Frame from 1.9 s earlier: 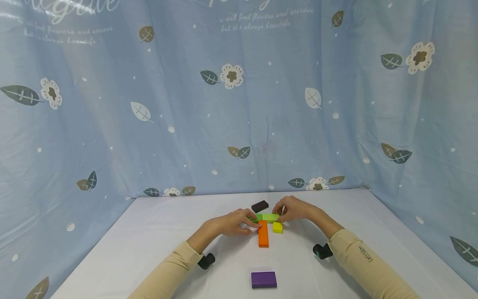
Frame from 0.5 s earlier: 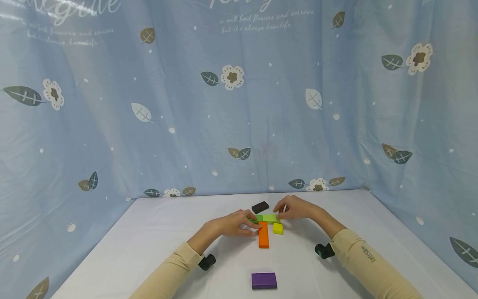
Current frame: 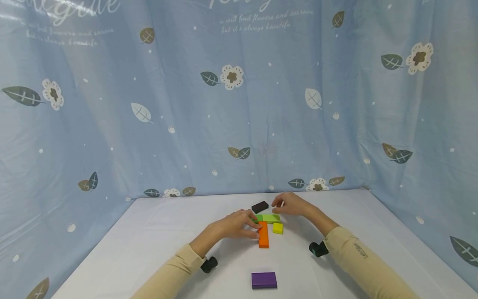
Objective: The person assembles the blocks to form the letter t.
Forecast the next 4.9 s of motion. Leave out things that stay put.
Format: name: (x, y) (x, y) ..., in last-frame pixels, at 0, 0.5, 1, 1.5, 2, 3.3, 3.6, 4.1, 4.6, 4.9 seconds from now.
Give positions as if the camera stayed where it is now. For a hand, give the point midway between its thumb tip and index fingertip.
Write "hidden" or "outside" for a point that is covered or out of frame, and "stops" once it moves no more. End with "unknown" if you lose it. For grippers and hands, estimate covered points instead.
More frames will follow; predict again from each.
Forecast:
right hand: (271, 212) (267, 208) (263, 207) (259, 209) (259, 210) (259, 208) stops

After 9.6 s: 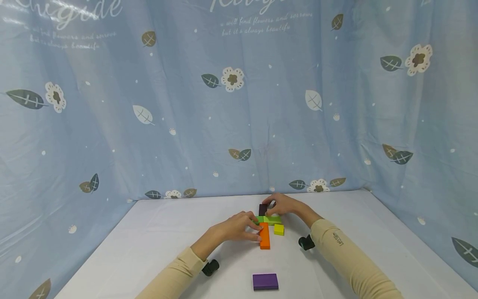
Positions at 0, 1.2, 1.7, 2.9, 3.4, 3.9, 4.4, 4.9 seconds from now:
right hand: (262, 212) (262, 212) (263, 212) (273, 214) (280, 224) (280, 231) stops

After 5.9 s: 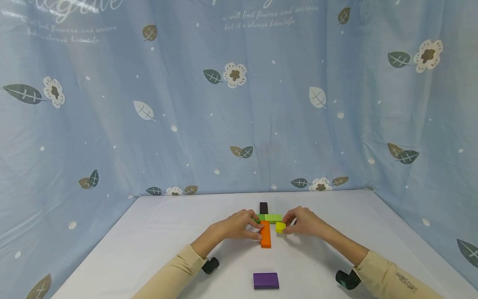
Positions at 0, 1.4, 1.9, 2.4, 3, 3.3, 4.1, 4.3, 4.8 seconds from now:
yellow square block: (281, 227) (274, 244) (271, 250) (270, 254) stops
right hand: (282, 231) (276, 249) (273, 255) (272, 259) stops

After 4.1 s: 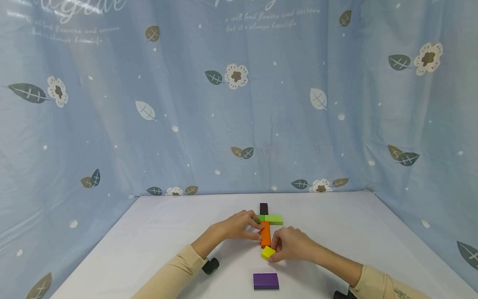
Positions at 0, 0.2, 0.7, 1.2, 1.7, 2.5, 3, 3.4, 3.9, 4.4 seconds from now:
right hand: (270, 260) (270, 260) (270, 260) (271, 260) (272, 258) (271, 264) (271, 275) (271, 281) stops

